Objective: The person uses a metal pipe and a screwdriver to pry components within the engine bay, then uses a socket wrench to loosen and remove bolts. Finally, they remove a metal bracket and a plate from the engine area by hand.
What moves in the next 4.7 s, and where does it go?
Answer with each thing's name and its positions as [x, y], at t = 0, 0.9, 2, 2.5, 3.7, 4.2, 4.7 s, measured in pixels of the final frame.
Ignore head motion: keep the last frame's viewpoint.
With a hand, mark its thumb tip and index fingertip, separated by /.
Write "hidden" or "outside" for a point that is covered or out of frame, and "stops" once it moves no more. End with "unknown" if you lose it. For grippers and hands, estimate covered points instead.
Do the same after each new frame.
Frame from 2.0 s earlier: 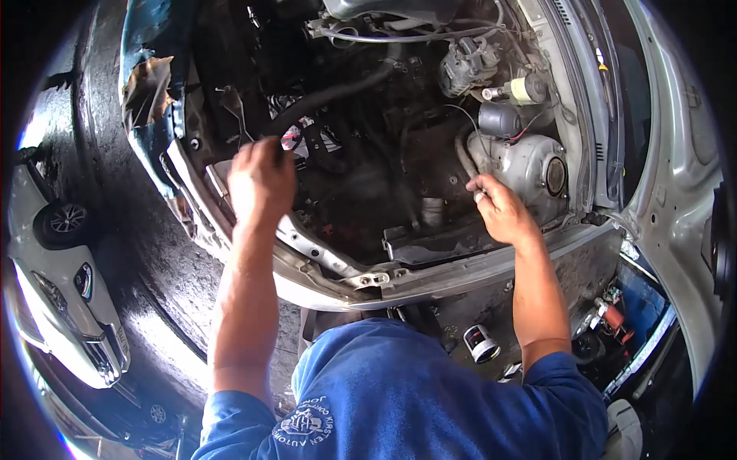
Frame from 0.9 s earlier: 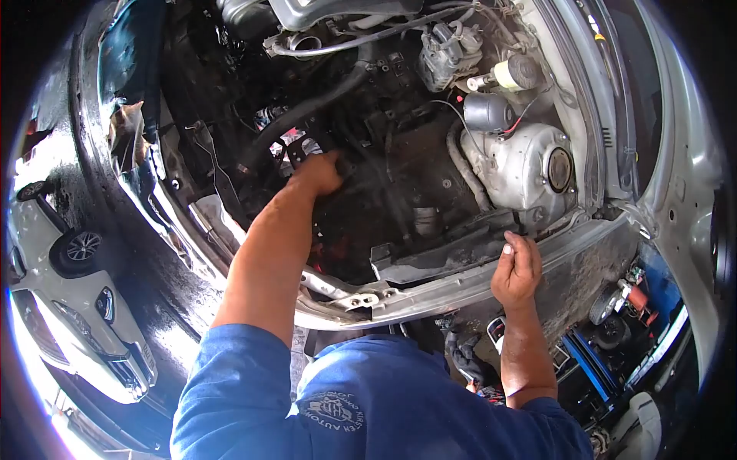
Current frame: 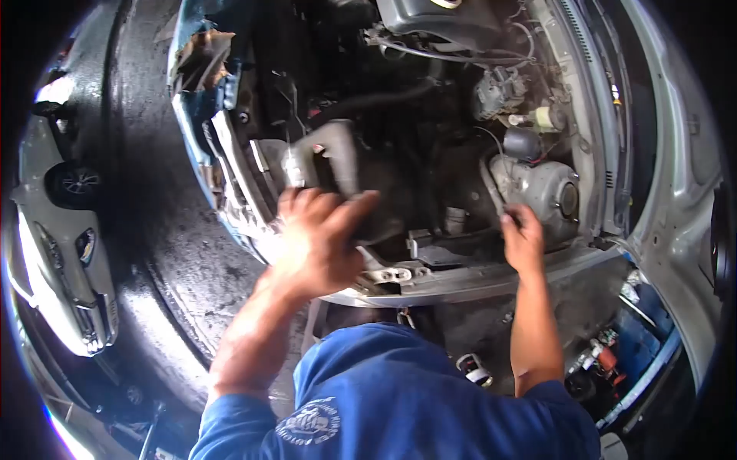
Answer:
grey metal mounting bracket: [336, 184] [244, 316] [259, 309] [259, 308] [257, 308] [246, 303] [244, 308]
left hand: [348, 247]/[368, 190] [260, 336]/[246, 310] [275, 330]/[263, 303] [275, 329]/[263, 302] [273, 328]/[259, 301] [269, 321]/[238, 297] [268, 324]/[239, 302]
right hand: [504, 215]/[505, 209] [389, 148]/[390, 146] [392, 149]/[388, 143] [392, 150]/[388, 142] [392, 149]/[388, 140] [404, 141]/[398, 132] [402, 142]/[398, 130]

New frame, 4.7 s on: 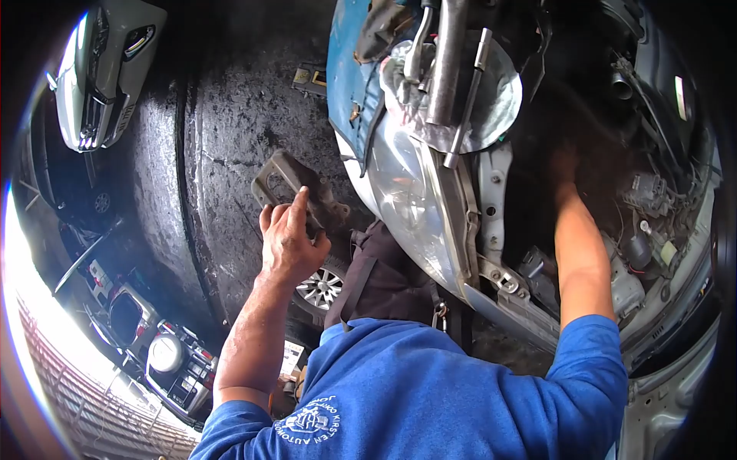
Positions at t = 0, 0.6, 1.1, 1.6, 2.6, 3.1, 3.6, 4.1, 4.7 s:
grey metal mounting bracket: [301, 195] [274, 205] [280, 225] [396, 267] [558, 454] outside [415, 382] [413, 358] [462, 386]
left hand: [317, 233]/[301, 185] [303, 240]/[284, 195] [291, 253]/[278, 205] [353, 283]/[388, 223] [514, 403]/[550, 408] [507, 410]/[525, 423] [564, 331]/[589, 310] [558, 342]/[583, 325] [534, 323]/[564, 308]
right hand: [551, 152]/[554, 139] [548, 142]/[555, 132] [589, 179]/[593, 174] [568, 325]/[574, 312] [594, 398]/[604, 376] [521, 434]/[521, 431] [421, 369]/[420, 370] [412, 347]/[416, 349] [472, 382]/[472, 382]

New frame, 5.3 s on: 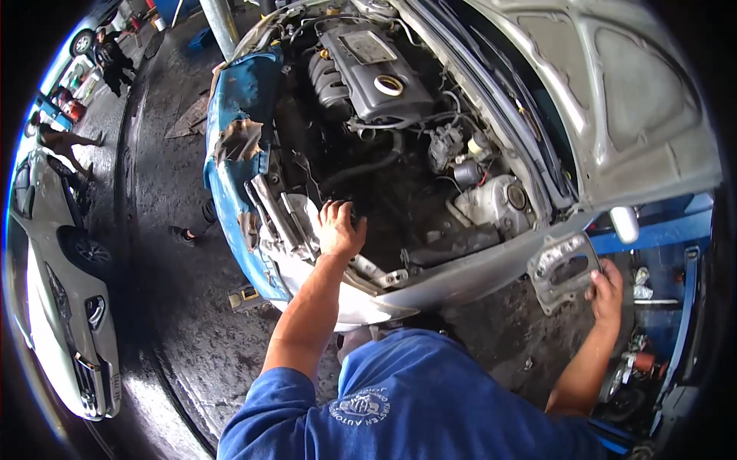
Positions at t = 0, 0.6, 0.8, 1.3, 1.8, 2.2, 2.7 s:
grey metal mounting bracket: [564, 271] [406, 53] [380, 42] [363, 39] [360, 39] [345, 48] [345, 48]
left hand: [362, 219]/[349, 201] [360, 217]/[346, 204] [359, 218]/[347, 204] [360, 217]/[348, 205] [359, 220]/[346, 207] [357, 218]/[344, 206] [326, 219]/[312, 207]
right hand: [594, 269]/[594, 258] [422, 63]/[420, 65] [390, 47]/[390, 49] [368, 44]/[368, 44] [372, 39]/[375, 41] [365, 87]/[362, 93] [359, 226]/[358, 212]

